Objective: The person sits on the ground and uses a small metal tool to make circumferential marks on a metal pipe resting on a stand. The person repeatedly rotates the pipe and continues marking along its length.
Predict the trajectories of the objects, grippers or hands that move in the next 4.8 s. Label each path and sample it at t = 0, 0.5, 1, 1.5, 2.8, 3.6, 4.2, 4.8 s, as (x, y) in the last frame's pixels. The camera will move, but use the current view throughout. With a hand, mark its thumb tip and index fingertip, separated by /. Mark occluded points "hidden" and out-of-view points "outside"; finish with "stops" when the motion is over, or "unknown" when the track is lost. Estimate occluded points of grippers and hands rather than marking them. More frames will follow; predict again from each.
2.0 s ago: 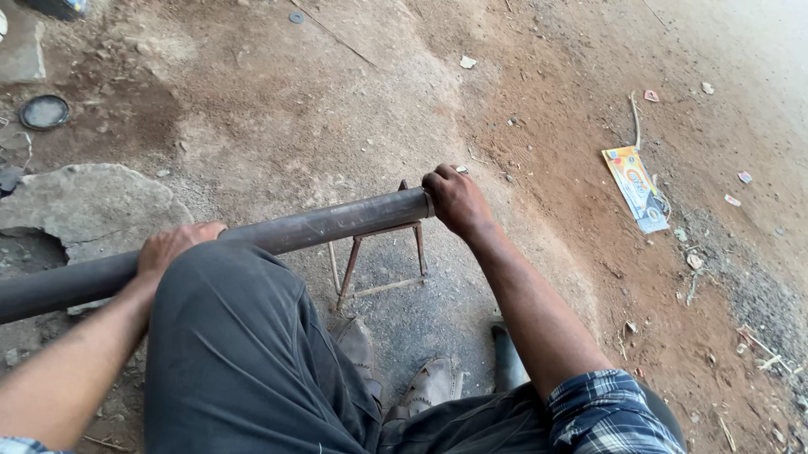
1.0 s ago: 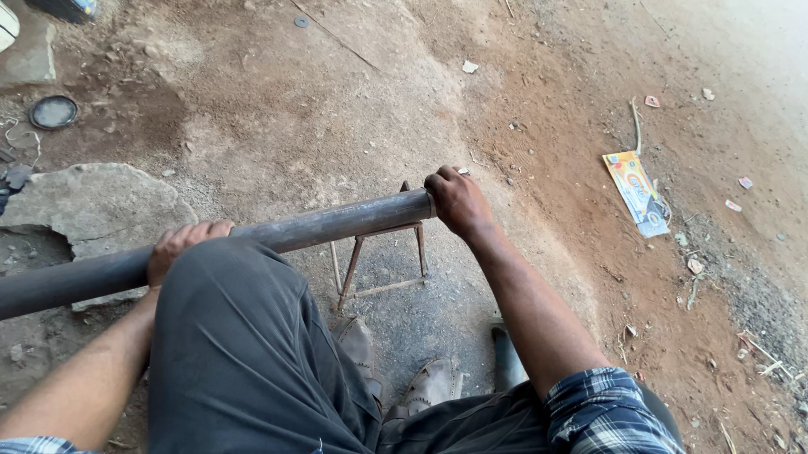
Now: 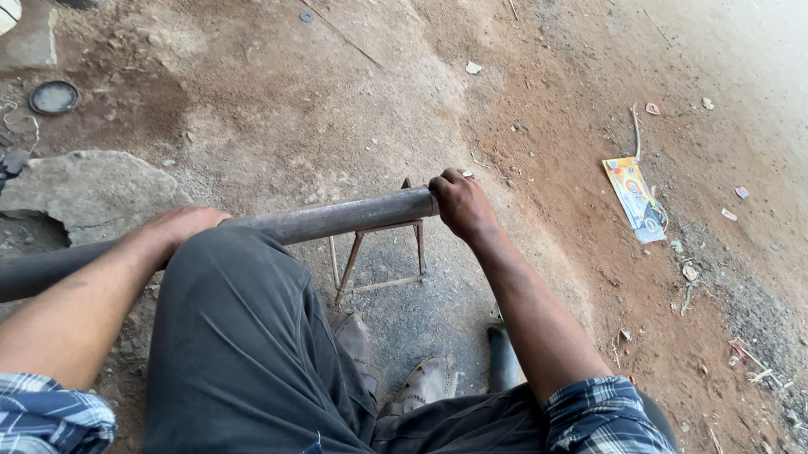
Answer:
left hand: (241, 234)/(227, 245) (237, 236)/(228, 217) (234, 236)/(210, 248) (233, 243)/(222, 243) (226, 237)/(219, 225) (229, 241)/(217, 229) (229, 243)/(208, 251) (227, 238)/(208, 245)

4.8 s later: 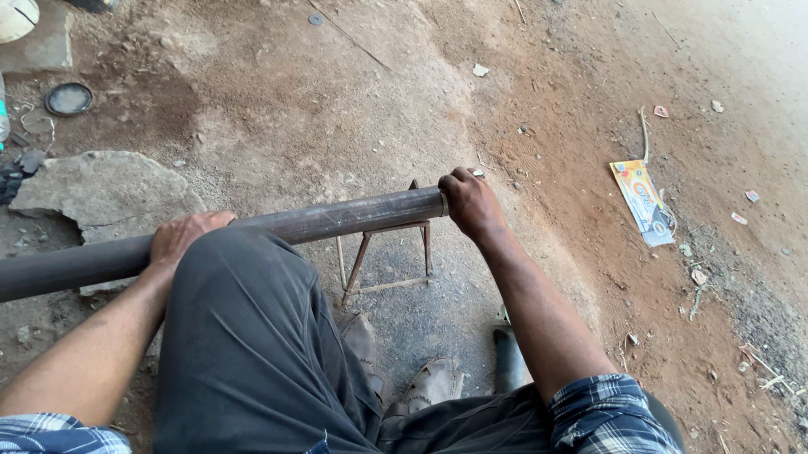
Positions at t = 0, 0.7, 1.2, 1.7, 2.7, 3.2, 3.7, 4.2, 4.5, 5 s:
long dark metal pipe: (263, 227) (129, 249) (131, 240) (172, 249) (284, 240) (279, 232) (287, 234) (281, 226) (287, 222) (294, 221)
small thin marking tool: hidden hidden hidden hidden hidden hidden (540, 158) (536, 204) (524, 195) (527, 191)
left hand: (245, 235)/(227, 241) (278, 236)/(270, 222) (284, 219)/(269, 222) (265, 220)/(260, 214) (254, 245)/(241, 240) (248, 266)/(252, 254) (225, 248)/(235, 241) (441, 225)/(431, 175) (457, 234)/(443, 181) (451, 227)/(439, 194)
right hand: (447, 193)/(444, 187) (494, 179)/(490, 176) (488, 180)/(493, 183) (485, 195)/(481, 197) (461, 201)/(458, 197) (460, 205)/(457, 205) (540, 158)/(539, 156) (543, 204)/(543, 201) (526, 195)/(527, 193) (530, 192)/(531, 190)

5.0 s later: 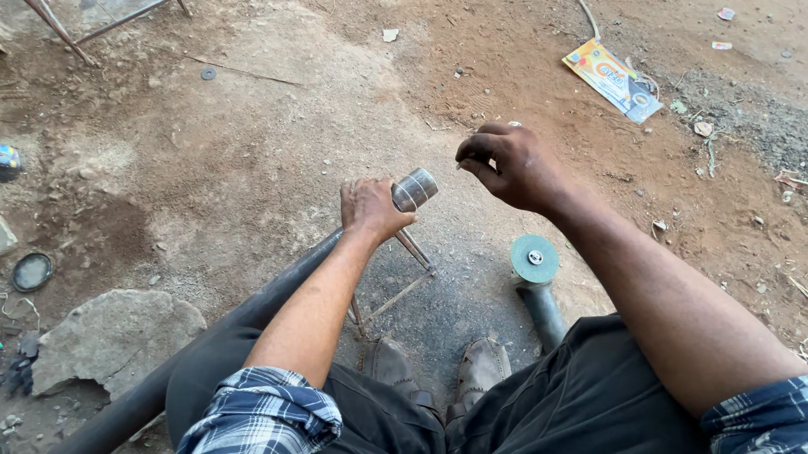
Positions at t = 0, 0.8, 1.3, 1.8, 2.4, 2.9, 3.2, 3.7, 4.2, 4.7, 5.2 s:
small thin marking tool: (458, 165) (467, 163) (467, 161) (469, 162) (474, 164) stops
right hand: (461, 165)/(462, 161) (469, 162)/(470, 159) (469, 162)/(470, 159) (474, 162)/(474, 158) (477, 163)/(478, 157) stops

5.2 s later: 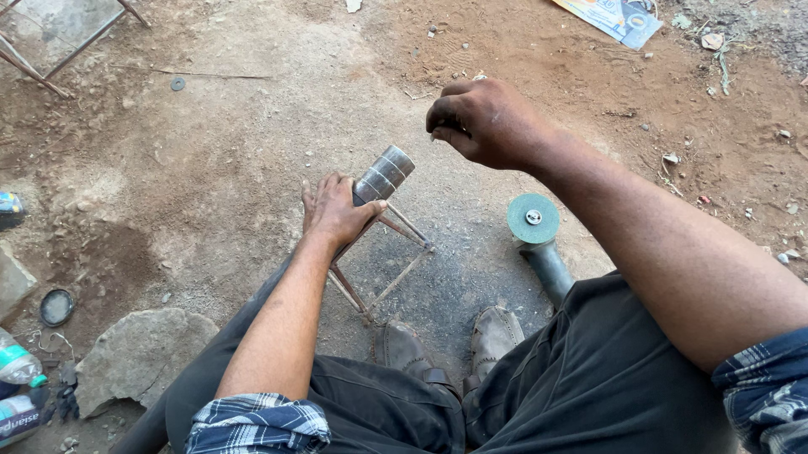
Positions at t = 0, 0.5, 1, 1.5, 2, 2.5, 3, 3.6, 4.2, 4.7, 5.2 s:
long dark metal pipe: (252, 306) (256, 304) (261, 305) (265, 308) (270, 306) (274, 306) (255, 323) (250, 330) (258, 325) stops
left hand: (386, 206)/(356, 185) (391, 209)/(354, 181) (183, 328)/(189, 308) (222, 353)/(208, 333) (249, 360)/(250, 339) (252, 359)/(255, 347) (238, 355)/(234, 351) (238, 355)/(228, 360) (229, 353)/(220, 338) (246, 362)/(238, 352) (246, 357)/(232, 334)
right hand: (437, 135)/(436, 126) (434, 135)/(434, 127) (433, 129)/(434, 123) (434, 139)/(431, 134) (436, 141)/(433, 135) (433, 148)/(433, 144) (377, 187)/(380, 185) (362, 187)/(359, 188) stops

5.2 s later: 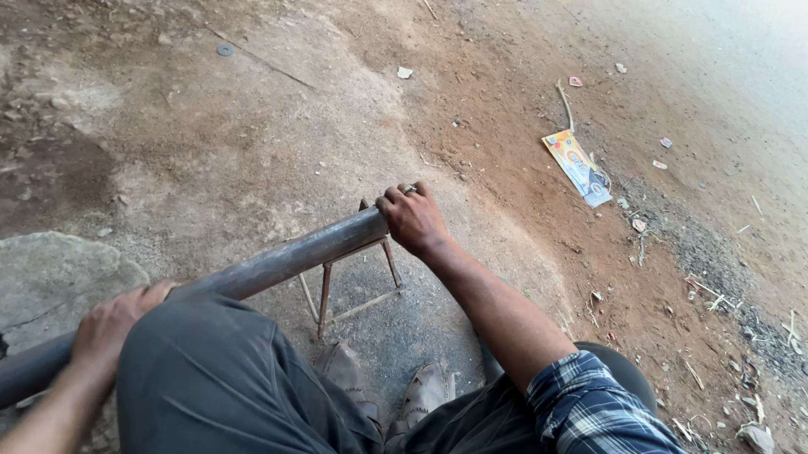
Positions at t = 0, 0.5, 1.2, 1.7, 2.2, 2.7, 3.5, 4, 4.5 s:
left hand: (175, 315)/(170, 285) (169, 307)/(162, 291) (174, 303)/(166, 290) (176, 306)/(166, 299) (173, 305)/(168, 290) (179, 312)/(167, 299) (178, 313)/(166, 309) (168, 313)/(163, 295) (161, 315)/(152, 291)

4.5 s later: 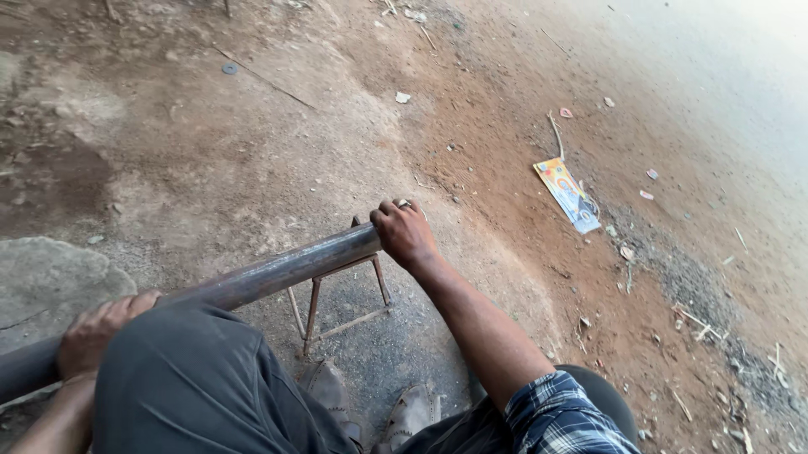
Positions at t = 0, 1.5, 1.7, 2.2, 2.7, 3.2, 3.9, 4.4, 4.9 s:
long dark metal pipe: (212, 296) (204, 298) (213, 293) (246, 278) (230, 271) (241, 261) (241, 263) (257, 251) (231, 263)
small thin marking tool: hidden hidden hidden (456, 206) (441, 208) (439, 213) (441, 214) stops
left hand: (158, 318)/(151, 293) (155, 304)/(144, 294) (159, 313)/(156, 293) (329, 225)/(323, 195) (392, 247)/(376, 194) (389, 243)/(372, 204) (390, 239)/(376, 206) (392, 236)/(371, 212) (393, 235)/(375, 215)
right hand: (379, 226)/(377, 223) (373, 221)/(373, 218) (403, 181)/(401, 179) (462, 204)/(459, 199) (443, 209)/(443, 205) (441, 212)/(441, 207) (445, 216)/(444, 209) (447, 214)/(446, 206) (452, 216)/(450, 211)

